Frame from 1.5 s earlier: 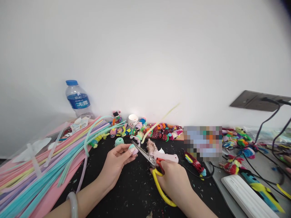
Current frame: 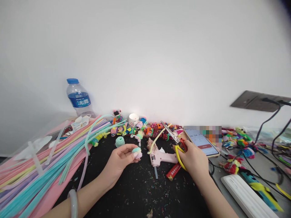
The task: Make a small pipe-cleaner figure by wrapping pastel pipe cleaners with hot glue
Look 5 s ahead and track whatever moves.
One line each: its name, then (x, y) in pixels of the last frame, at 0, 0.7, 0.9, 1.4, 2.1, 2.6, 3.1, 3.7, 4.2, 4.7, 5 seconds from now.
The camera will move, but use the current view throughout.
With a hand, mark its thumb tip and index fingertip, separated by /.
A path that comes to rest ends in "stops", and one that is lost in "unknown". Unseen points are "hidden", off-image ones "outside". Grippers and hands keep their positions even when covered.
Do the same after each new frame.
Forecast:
yellow-handled scissors: (177, 144) (179, 139) stops
pink and mint pipe-cleaner head: (137, 153) (143, 157) (144, 158) (143, 154) (137, 153) (146, 159) (145, 158) (146, 163) (147, 169) (147, 166) (147, 165)
left hand: (138, 152)/(138, 148) (144, 163)/(145, 151) (144, 161)/(146, 152) (139, 155)/(142, 147) (136, 147)/(140, 144) (142, 155)/(146, 153) (144, 156)/(146, 153) (147, 162)/(146, 163) (150, 175)/(145, 170) (149, 171)/(145, 170) (150, 170)/(146, 167)
right hand: (177, 146)/(182, 148) (181, 141)/(181, 137) (183, 140)/(182, 139) (184, 138)/(182, 139) (169, 154)/(164, 153) (149, 164)/(146, 155) (153, 158)/(147, 151) (150, 164)/(143, 156) (150, 166)/(142, 164) (150, 165)/(143, 162) (152, 161)/(144, 159)

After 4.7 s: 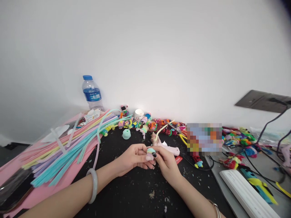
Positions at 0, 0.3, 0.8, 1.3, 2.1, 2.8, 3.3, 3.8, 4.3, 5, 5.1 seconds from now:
pink and mint pipe-cleaner head: (151, 154) (151, 153) (150, 151) (149, 153) (151, 155) (157, 147) (156, 145) (151, 150) (149, 152) (145, 157) (143, 159)
mint coiled pipe-cleaner body: (126, 134) (126, 134) (126, 134) (126, 134) (126, 134) (130, 137) (133, 139) (142, 153) (142, 157) (138, 144) (137, 142)
left hand: (153, 157)/(149, 157) (154, 157)/(150, 155) (151, 156)/(150, 150) (151, 158)/(148, 158) (149, 160)/(144, 165) (136, 138)/(137, 134) (134, 141)/(136, 137) (142, 156)/(144, 153) (142, 160)/(142, 159) (143, 147)/(144, 140) (142, 145)/(143, 139)
right hand: (154, 153)/(147, 150) (155, 150)/(148, 148) (154, 150)/(152, 149) (154, 151)/(151, 150) (154, 152)/(153, 158) (158, 151)/(159, 143) (160, 150)/(157, 143) (154, 153)/(151, 147) (151, 155)/(151, 154) (151, 160)/(145, 154) (149, 162)/(143, 155)

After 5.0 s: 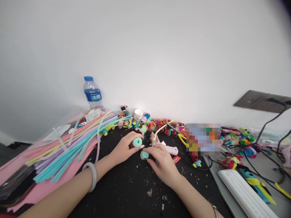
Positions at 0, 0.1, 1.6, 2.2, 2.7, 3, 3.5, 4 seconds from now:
pink hot glue gun: (162, 146) (162, 146) (162, 146) (159, 147) (173, 139) (175, 137) (188, 136) (162, 149)
mint coiled pipe-cleaner body: (137, 142) (136, 141) (132, 141) (130, 138) (115, 130) (110, 128) (129, 133) (134, 148)
left hand: (142, 145)/(143, 139) (141, 143)/(142, 137) (137, 141)/(138, 138) (136, 138)/(135, 137) (120, 125)/(120, 128) (115, 123)/(114, 128) (135, 135)/(134, 134) (140, 151)/(137, 149)
right hand: (150, 158)/(143, 152) (148, 160)/(142, 154) (178, 138)/(175, 139) (165, 152)/(160, 145) (164, 145)/(163, 140) (167, 142)/(168, 144) (175, 138)/(176, 143) (156, 156)/(152, 152)

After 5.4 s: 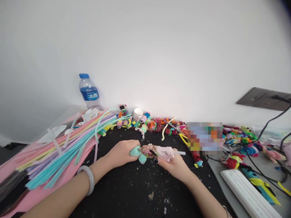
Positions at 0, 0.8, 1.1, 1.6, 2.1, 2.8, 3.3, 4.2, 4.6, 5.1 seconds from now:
right hand: (156, 158)/(154, 156) (156, 159)/(154, 159) (156, 159)/(154, 158) (156, 158)/(153, 156) (156, 159)/(154, 159) (157, 158)/(155, 158) (156, 159)/(155, 159) (157, 160)/(158, 162) stops

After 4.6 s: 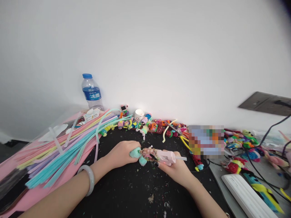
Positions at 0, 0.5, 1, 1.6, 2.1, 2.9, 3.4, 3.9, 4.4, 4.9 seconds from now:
pink hot glue gun: (163, 156) (162, 157) (165, 158) (166, 158) (173, 154) (160, 152) (163, 152) stops
pink and mint pipe-cleaner head: (143, 161) (143, 161) (143, 161) (143, 161) (143, 161) (143, 161) (148, 157) (154, 151) (153, 153) (152, 155)
mint coiled pipe-cleaner body: (135, 153) (135, 153) (135, 152) (136, 155) (134, 149) (130, 139) (133, 145) (141, 150) (142, 157) (142, 158)
left hand: (138, 154)/(139, 154) (137, 154)/(138, 153) (138, 154)/(139, 152) (137, 157)/(140, 155) (140, 150)/(137, 149) (137, 139)/(132, 141) (139, 147)/(138, 147) (144, 155)/(147, 147) (148, 168)/(144, 158) (148, 167)/(144, 158)
right hand: (158, 161)/(160, 165) (157, 162)/(159, 165) (157, 163)/(162, 166) (159, 162)/(164, 165) (164, 157)/(166, 158) (167, 155)/(163, 144) (150, 159)/(146, 152) (155, 155)/(155, 146) (154, 155)/(153, 150) (153, 156)/(152, 153)

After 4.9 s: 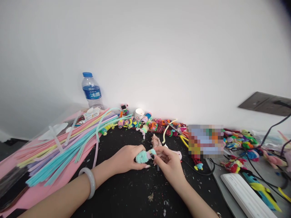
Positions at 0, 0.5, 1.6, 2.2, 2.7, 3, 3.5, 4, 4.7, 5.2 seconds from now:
pink and mint pipe-cleaner head: (152, 154) (152, 154) (154, 154) (151, 144) (155, 151) (155, 152) (154, 153) (154, 148) (149, 138) (146, 140)
mint coiled pipe-cleaner body: (142, 157) (142, 158) (146, 156) (147, 153) (149, 157) (148, 160) (148, 161) (148, 158) (143, 145) (143, 146)
left hand: (148, 166)/(144, 157) (148, 165)/(143, 158) (152, 166)/(151, 155) (148, 149)/(150, 150) (150, 161)/(153, 154) (148, 159)/(155, 159) (148, 158)/(151, 156) (146, 152)/(151, 153) (141, 139)/(143, 138) (147, 150)/(147, 144)
right hand: (153, 155)/(152, 152) (153, 156)/(151, 151) (155, 153)/(151, 149) (162, 148)/(157, 142) (157, 152)/(154, 149) (159, 154)/(153, 147) (161, 154)/(152, 150) (160, 151)/(152, 142) (150, 126)/(144, 132) (145, 135)/(146, 137)

